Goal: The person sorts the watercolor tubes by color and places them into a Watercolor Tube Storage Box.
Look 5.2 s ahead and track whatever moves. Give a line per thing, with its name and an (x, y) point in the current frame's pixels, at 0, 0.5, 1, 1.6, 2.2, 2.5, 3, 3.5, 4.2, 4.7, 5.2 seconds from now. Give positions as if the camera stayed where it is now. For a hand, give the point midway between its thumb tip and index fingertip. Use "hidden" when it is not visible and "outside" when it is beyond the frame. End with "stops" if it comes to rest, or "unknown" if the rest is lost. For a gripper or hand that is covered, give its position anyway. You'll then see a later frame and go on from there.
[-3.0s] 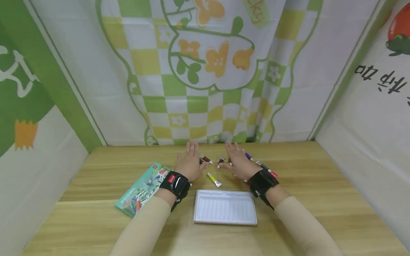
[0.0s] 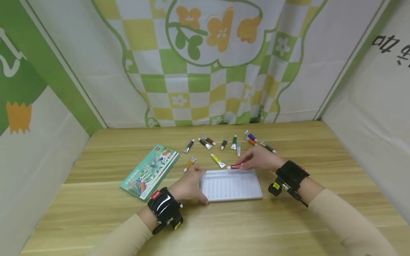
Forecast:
crimson red paint tube: (235, 167) (212, 185) (210, 186) stops
reddish-brown paint tube: (209, 141) (209, 141) (209, 141) (209, 141) (209, 141) (209, 141) (209, 141) (209, 141) (207, 140) (211, 144) (214, 149)
right hand: (232, 166) (209, 180) (205, 181) (201, 180) (201, 179) (200, 183) (202, 188) (206, 184) (207, 143) (201, 139) (207, 147)

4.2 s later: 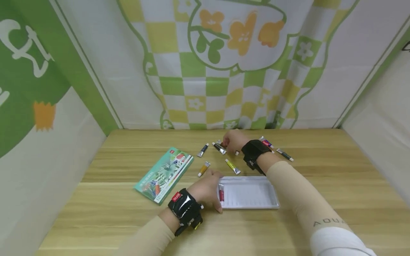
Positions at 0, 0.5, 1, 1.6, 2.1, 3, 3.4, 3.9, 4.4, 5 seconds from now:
reddish-brown paint tube: (222, 144) (226, 149) (229, 154) (232, 186) (229, 189) (226, 193) stops
right hand: (221, 148) (215, 144) (221, 151) (223, 175) (221, 179) (219, 191) (219, 196) (221, 197) (225, 183) (258, 148)

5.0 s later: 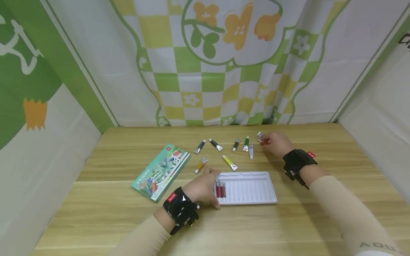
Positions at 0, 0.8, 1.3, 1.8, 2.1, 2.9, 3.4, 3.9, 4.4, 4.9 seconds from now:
orange paint tube: (264, 142) (264, 145) (241, 175) (228, 190) stops
ochre paint tube: (201, 166) (201, 166) (201, 166) (201, 166) (201, 166) (201, 166) (201, 166) (201, 166) (201, 168) (207, 157)
right hand: (255, 144) (253, 144) (229, 166) (219, 180) (220, 182) (220, 191) (222, 188) (215, 169) (193, 163) (200, 157)

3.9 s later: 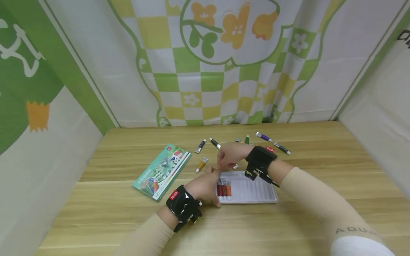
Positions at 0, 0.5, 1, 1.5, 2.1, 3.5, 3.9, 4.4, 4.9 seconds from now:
ochre paint tube: (202, 165) (202, 167) (208, 156) (233, 147) (233, 186) (233, 189) stops
left hand: (216, 184) (217, 187) (216, 186) (215, 186) (215, 185) (221, 187) (225, 186) stops
right hand: (216, 168) (193, 162) (200, 156) (225, 143) (225, 178) (228, 192) (230, 193) (225, 160) (221, 163)

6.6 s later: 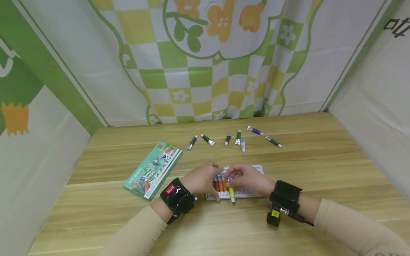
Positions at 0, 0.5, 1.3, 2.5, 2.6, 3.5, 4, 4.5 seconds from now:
lemon yellow paint tube: (232, 192) (230, 184) stops
green paint tube: (238, 136) (238, 136) (238, 136) (238, 136) (238, 136) (238, 137) (237, 140) (242, 144)
right hand: (220, 179) (221, 174) (221, 180) (225, 184) (226, 184) (234, 135) (231, 139) (232, 146)

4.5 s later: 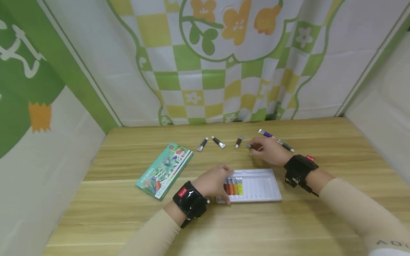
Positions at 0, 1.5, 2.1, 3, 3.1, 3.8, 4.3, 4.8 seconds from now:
green paint tube: (254, 147) (244, 187) stops
dark green paint tube: (286, 146) (286, 146) (286, 146) (281, 144) (284, 145) (278, 155) (251, 184) (249, 186)
right hand: (243, 149) (238, 184) (238, 189) (272, 146) (275, 143) (266, 152) (240, 175) (240, 181)

